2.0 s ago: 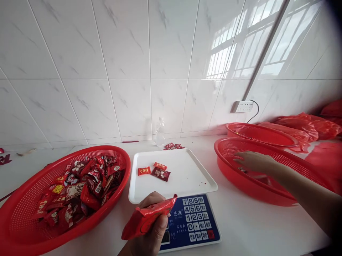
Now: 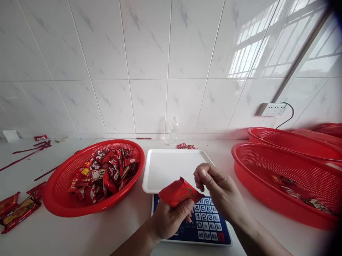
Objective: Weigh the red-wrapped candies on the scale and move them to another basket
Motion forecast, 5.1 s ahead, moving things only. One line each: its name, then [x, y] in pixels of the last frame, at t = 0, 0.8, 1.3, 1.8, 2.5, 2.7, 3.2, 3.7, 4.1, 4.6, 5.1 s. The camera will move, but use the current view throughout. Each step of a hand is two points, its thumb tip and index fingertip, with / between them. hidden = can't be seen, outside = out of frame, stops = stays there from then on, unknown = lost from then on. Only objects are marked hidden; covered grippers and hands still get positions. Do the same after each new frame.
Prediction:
red pouch with gold emblem: [180, 193] [198, 171] stops
bunch of red and white candies: hidden hidden hidden [129, 149] [186, 166] [189, 168] [187, 171] [186, 163] [193, 171] [195, 176] [180, 164]
left hand: [192, 200]/[196, 206] [136, 171]/[135, 176] [130, 161]/[122, 164] [125, 145]/[118, 149] [169, 153]/[167, 158] [165, 148]/[169, 144] [183, 176]/[175, 154] [200, 195]/[196, 171] [191, 175]/[182, 157] [202, 174]/[189, 154] [209, 186]/[200, 164]
right hand: [198, 170]/[195, 180] [198, 149]/[194, 140] [225, 157]/[215, 148] [224, 152]/[214, 147] [227, 151]/[219, 146] [228, 150]/[220, 144] [224, 152]/[216, 146] [226, 151]/[215, 146] [231, 152]/[220, 145] stops

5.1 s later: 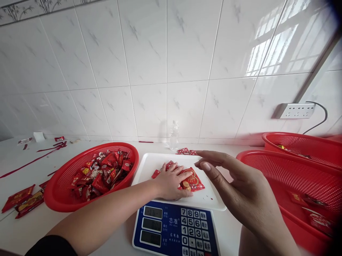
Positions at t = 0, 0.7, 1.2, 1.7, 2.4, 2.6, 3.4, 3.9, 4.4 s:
red pouch with gold emblem: [192, 181] [192, 181] [184, 179] [185, 174] [180, 174] stops
bunch of red and white candies: [165, 170] [171, 178] [169, 178] [171, 176] [167, 177] stops
small orange-red candy: hidden hidden hidden hidden hidden hidden hidden [110, 158] [161, 165]
left hand: [196, 196]/[193, 171] [176, 181]/[171, 161] [174, 183]/[169, 175] [175, 181]/[171, 162] [109, 192]/[122, 172] [103, 187]/[109, 178] [120, 160]/[119, 158] [121, 166]/[119, 164] [157, 168]/[158, 172]
right hand: [202, 164]/[195, 154] [191, 171]/[186, 165] [184, 181]/[178, 176] [187, 174]/[181, 166] [188, 162]/[183, 155] [187, 164]/[183, 155] [186, 164]/[182, 156] [184, 166]/[179, 157] [169, 168]/[167, 171]

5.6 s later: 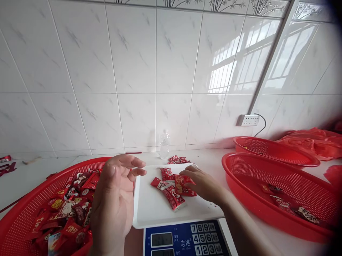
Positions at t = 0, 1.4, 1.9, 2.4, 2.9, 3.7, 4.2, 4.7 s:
red pouch with gold emblem: [185, 187] [185, 187] [188, 178] [201, 185] [184, 177] [200, 180] [191, 178] [181, 178]
bunch of red and white candies: [169, 191] [167, 189] [166, 188] [166, 192] [169, 194] [169, 193] [173, 196] [187, 201]
left hand: [113, 164]/[134, 160] [99, 185]/[128, 180] [110, 185]/[138, 182] [120, 184]/[147, 182] [124, 186]/[151, 183] [139, 186]/[164, 184] [143, 187]/[167, 188] [143, 187]/[165, 189]
right hand: [188, 183]/[178, 176] [169, 208]/[162, 190] [169, 201]/[161, 180] [171, 207]/[162, 185] [180, 192]/[172, 177] [167, 213]/[157, 185] [175, 198]/[169, 177] [172, 193]/[166, 176]

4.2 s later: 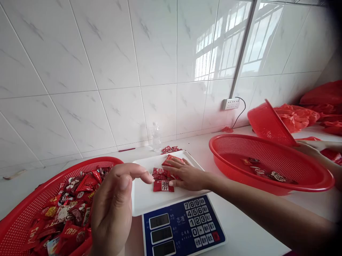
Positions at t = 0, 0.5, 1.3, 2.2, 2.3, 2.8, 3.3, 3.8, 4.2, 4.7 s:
red pouch with gold emblem: [173, 161] [166, 163] [167, 159] stops
bunch of red and white candies: [162, 181] [171, 181] stops
red double-happiness candy packet: hidden hidden hidden [159, 161] [156, 159] [169, 164] [169, 168] [168, 163] [167, 162] [170, 164]
left hand: [124, 175]/[147, 172] [124, 175]/[146, 173] [125, 174]/[147, 172] [161, 162]/[165, 156] [155, 159]/[161, 153] [170, 161]/[174, 157] [172, 165]/[176, 162] [168, 167]/[167, 162] [157, 161]/[158, 155] [164, 167]/[155, 154]
right hand: [167, 184]/[161, 166] [163, 179]/[158, 165] [184, 183]/[175, 175] [161, 174]/[154, 151] [163, 175]/[155, 151] [172, 170]/[176, 178] [172, 175]/[176, 178] [172, 167]/[170, 168] [182, 164]/[170, 154] [179, 157]/[181, 175]

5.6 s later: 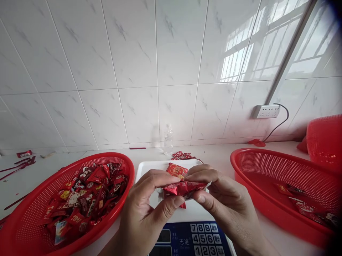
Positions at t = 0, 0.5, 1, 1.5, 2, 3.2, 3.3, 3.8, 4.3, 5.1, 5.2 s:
red double-happiness candy packet: [183, 188] [185, 199] [186, 204] [184, 202] [178, 202] [179, 200] [180, 198] [186, 196] [184, 195] [184, 198] [182, 197]
left hand: [180, 194]/[181, 184] [186, 207]/[190, 196] [185, 208]/[192, 203] [187, 204]/[193, 203] [174, 197]/[177, 200] [171, 197]/[175, 200] [172, 197]/[178, 198] [176, 200]/[182, 200] [180, 200]/[186, 199] [174, 197]/[181, 201] [172, 197]/[178, 200]
right hand: [193, 195]/[189, 186] [193, 205]/[191, 203] [199, 210]/[195, 211] [192, 201]/[193, 205] [197, 193]/[197, 198] [201, 193]/[203, 200] [199, 197]/[198, 196] [198, 197]/[196, 202] [192, 199]/[187, 200] [195, 195]/[189, 204] [198, 194]/[191, 203]

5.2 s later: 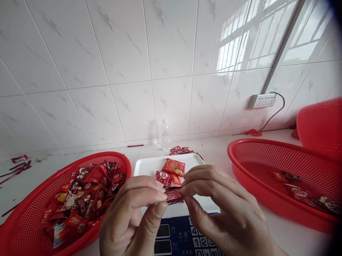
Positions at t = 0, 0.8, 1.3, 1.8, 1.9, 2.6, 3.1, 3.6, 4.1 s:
red double-happiness candy packet: [173, 196] [166, 198] [168, 187] [169, 187] [171, 187] [176, 200] [175, 197] [174, 200] [177, 196]
left hand: [163, 197]/[168, 200] [147, 187]/[153, 187] [178, 193]/[174, 175] [170, 190]/[168, 178] [169, 192]/[170, 185] [174, 199]/[179, 200] [167, 196]/[171, 199] [161, 191]/[166, 193] [161, 180]/[167, 172]
right hand: [190, 191]/[183, 202] [200, 182]/[196, 186] [185, 188]/[184, 193] [183, 183]/[188, 184] [181, 188]/[183, 182] [180, 205]/[180, 206] [184, 195]/[186, 202] [188, 189]/[188, 199] [188, 175]/[190, 183]

